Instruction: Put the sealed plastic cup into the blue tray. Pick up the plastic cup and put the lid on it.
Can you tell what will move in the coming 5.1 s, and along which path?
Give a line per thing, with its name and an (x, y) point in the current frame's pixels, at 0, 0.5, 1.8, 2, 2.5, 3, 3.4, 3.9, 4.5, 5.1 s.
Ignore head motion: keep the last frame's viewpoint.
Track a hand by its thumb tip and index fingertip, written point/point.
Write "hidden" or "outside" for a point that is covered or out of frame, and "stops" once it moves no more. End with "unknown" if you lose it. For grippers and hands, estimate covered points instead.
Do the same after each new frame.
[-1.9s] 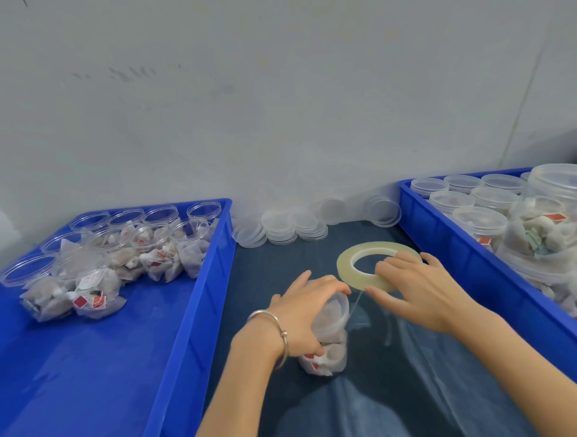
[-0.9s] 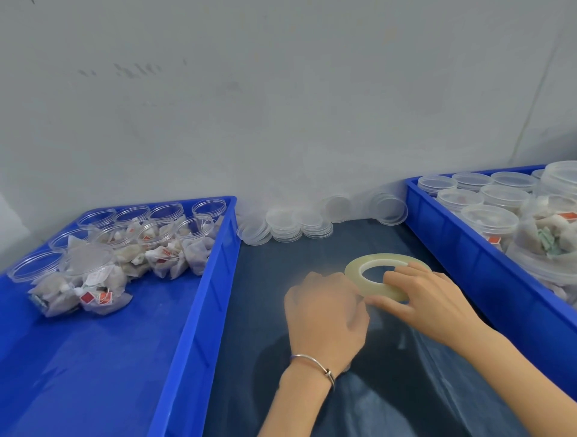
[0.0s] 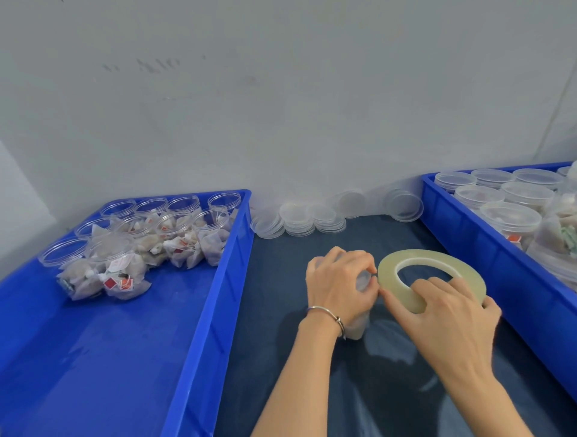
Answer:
clear lidded plastic cup of tea bags: (355, 306) (339, 283) (489, 191) (502, 175) (536, 166) (526, 178) stops
yellowish tape roll: (431, 281) (443, 331) (399, 300) stops
clear plastic cup of tea bags: (119, 268) (119, 268) (119, 268) (119, 268) (119, 268) (119, 268) (119, 268) (116, 261) (178, 215) (348, 304)
left hand: (373, 279)/(371, 277) (347, 244)/(344, 244) (499, 272)/(492, 218) (446, 273)/(454, 267) (480, 271)/(503, 268) (360, 242)/(372, 240) (170, 246)/(156, 225) (142, 269)/(130, 259) (172, 185)/(174, 188) (367, 297)/(351, 251)
right hand: (387, 286)/(421, 316) (402, 340)/(441, 376) (455, 215)/(507, 176) (464, 187)/(525, 165) (493, 170)/outside (390, 167)/(397, 137) (176, 296)/(181, 265) (180, 317)/(179, 310) (196, 304)/(228, 243) (326, 332)/(350, 286)

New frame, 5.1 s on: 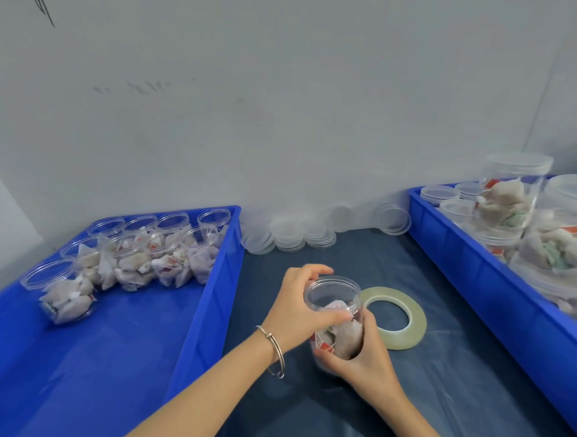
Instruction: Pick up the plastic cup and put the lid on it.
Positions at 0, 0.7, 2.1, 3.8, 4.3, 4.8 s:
clear plastic cup of tea bags: (335, 323) (338, 323) (337, 320) (344, 333) (349, 337) (354, 342)
round translucent plastic lid: (394, 220) (394, 220) (385, 233) (345, 305) (352, 320) (354, 319)
left hand: (353, 316)/(337, 269) (366, 347)/(332, 303) (364, 348)/(331, 300) unknown
right hand: (314, 352)/(337, 304) (402, 259)/(406, 243) (391, 246)/(389, 239) (301, 334)/(321, 299) (314, 332)/(326, 299) (382, 330)/(380, 310)

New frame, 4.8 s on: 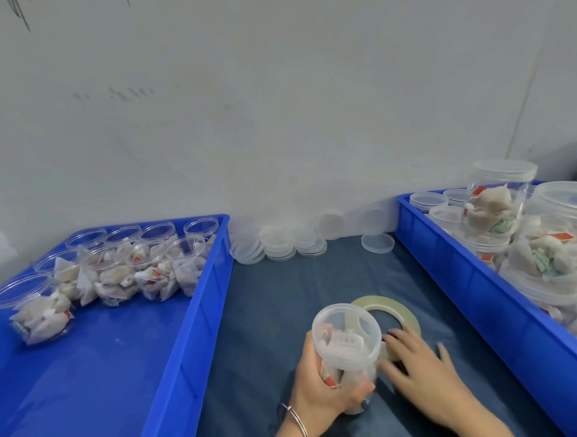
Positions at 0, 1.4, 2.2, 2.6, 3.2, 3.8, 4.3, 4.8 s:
yellowish tape roll: (384, 327) (366, 338) (386, 324) (418, 344) (418, 312) (415, 316) (413, 316) (412, 349)
clear plastic cup of tea bags: (347, 356) (334, 322) (334, 322) (334, 322) (331, 327) (334, 325) (339, 314) (337, 318)
round translucent plastic lid: (346, 332) (332, 300) (332, 300) (332, 300) (332, 301) (335, 297) stops
left hand: (369, 380)/(338, 330) (344, 324)/(343, 319) (389, 336)/(374, 324) (376, 320)/(375, 331) (309, 327)/(313, 336) (314, 315)/(308, 311) (366, 341)/(342, 302) (361, 336)/(334, 299)
right hand: (376, 343)/(373, 321) (335, 360)/(350, 351) (384, 364)/(382, 313) (400, 343)/(413, 290) (370, 319)/(357, 300) (367, 327)/(355, 309) (361, 316)/(344, 289) (420, 378)/(418, 373)

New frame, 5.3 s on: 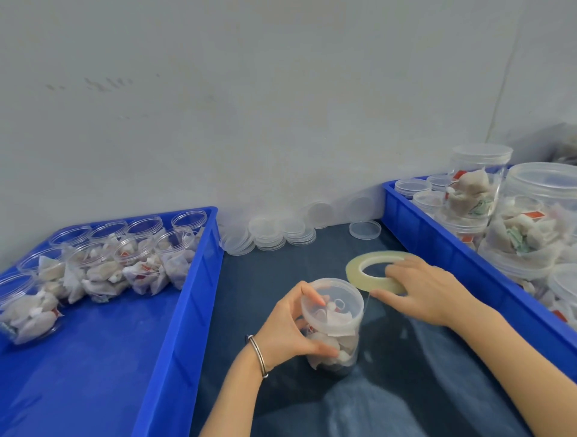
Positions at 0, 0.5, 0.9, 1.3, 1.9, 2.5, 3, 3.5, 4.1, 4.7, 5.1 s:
yellowish tape roll: (386, 272) (376, 269) (388, 286) (424, 285) (357, 276) (372, 280) (354, 282) (364, 279) (365, 275) (365, 278) (381, 283)
clear plastic cup of tea bags: (333, 326) (331, 320) (329, 330) (321, 333) (325, 334) (327, 335) (312, 319) (309, 319) (307, 314) (308, 316) (317, 306)
round translucent plastic lid: (332, 304) (329, 299) (325, 307) (317, 307) (327, 307) (323, 305) (308, 298) (303, 296) (305, 293) (307, 296) (313, 283)
left hand: (336, 354)/(322, 308) (327, 343)/(311, 284) (364, 331)/(328, 279) (344, 344)/(315, 280) (320, 341)/(342, 284) (350, 320)/(350, 292) (342, 294)/(340, 285) (340, 295)/(329, 285) (337, 295)/(330, 279) (337, 298)/(335, 285) (342, 290)/(340, 276)
right hand: (369, 283)/(397, 288) (365, 285)/(380, 290) (373, 312)/(376, 302) (421, 305)/(433, 302) (347, 287)/(365, 295) (360, 294)/(380, 294) (340, 290)/(359, 303) (338, 292)/(369, 305) (343, 290)/(363, 296) (342, 291)/(363, 301) (350, 288)/(376, 310)

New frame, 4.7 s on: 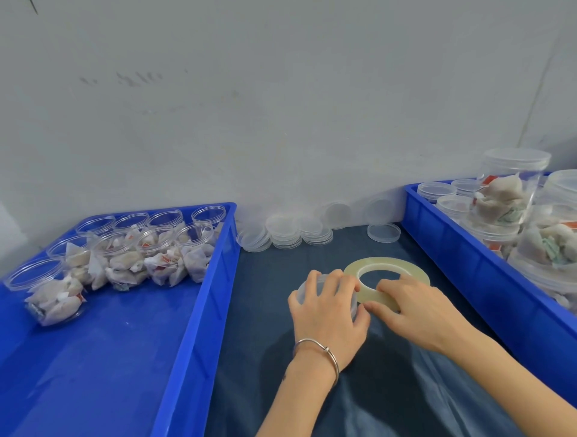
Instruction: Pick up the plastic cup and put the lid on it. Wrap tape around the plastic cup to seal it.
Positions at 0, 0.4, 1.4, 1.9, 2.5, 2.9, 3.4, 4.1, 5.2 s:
yellowish tape roll: (387, 282) (403, 288) (403, 326) (401, 330) stops
clear plastic cup of tea bags: (328, 317) (337, 307) (344, 298) (405, 281) (501, 273) (559, 269) outside hidden hidden
round translucent plastic lid: (327, 296) (334, 284) (337, 270) (401, 262) (502, 241) (566, 228) outside hidden hidden
clear plastic cup of tea bags: (197, 253) (197, 253) (197, 253) (197, 253) (197, 253) (197, 253) (197, 253) (188, 245) (272, 251)
left hand: (358, 300)/(356, 287) (362, 292)/(361, 278) (364, 272)/(360, 264) (426, 289)/(428, 241) unknown
right hand: (363, 294)/(384, 304) (371, 291)/(399, 315) (372, 338)/(383, 319) (381, 298)/(410, 249) unknown

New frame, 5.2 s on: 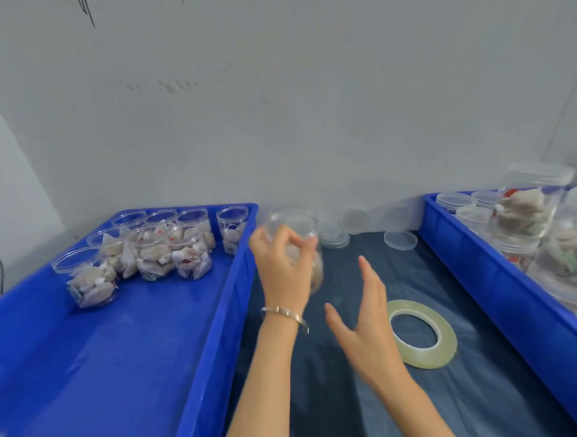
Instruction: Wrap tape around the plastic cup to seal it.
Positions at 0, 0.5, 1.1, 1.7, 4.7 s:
clear plastic cup of tea bags: (296, 250) (353, 331) (340, 293) (341, 294) (358, 327)
round translucent plastic lid: (400, 240) (400, 240) (400, 240) (399, 254) (359, 294)
left hand: (319, 245)/(309, 254) (383, 372)/(335, 294) (369, 309)/(330, 271) (369, 314)/(330, 269) unknown
right hand: (322, 310)/(360, 258) (361, 371)/(365, 296) (391, 272)/(398, 247) (397, 260)/(406, 254) (337, 303)/(338, 290)

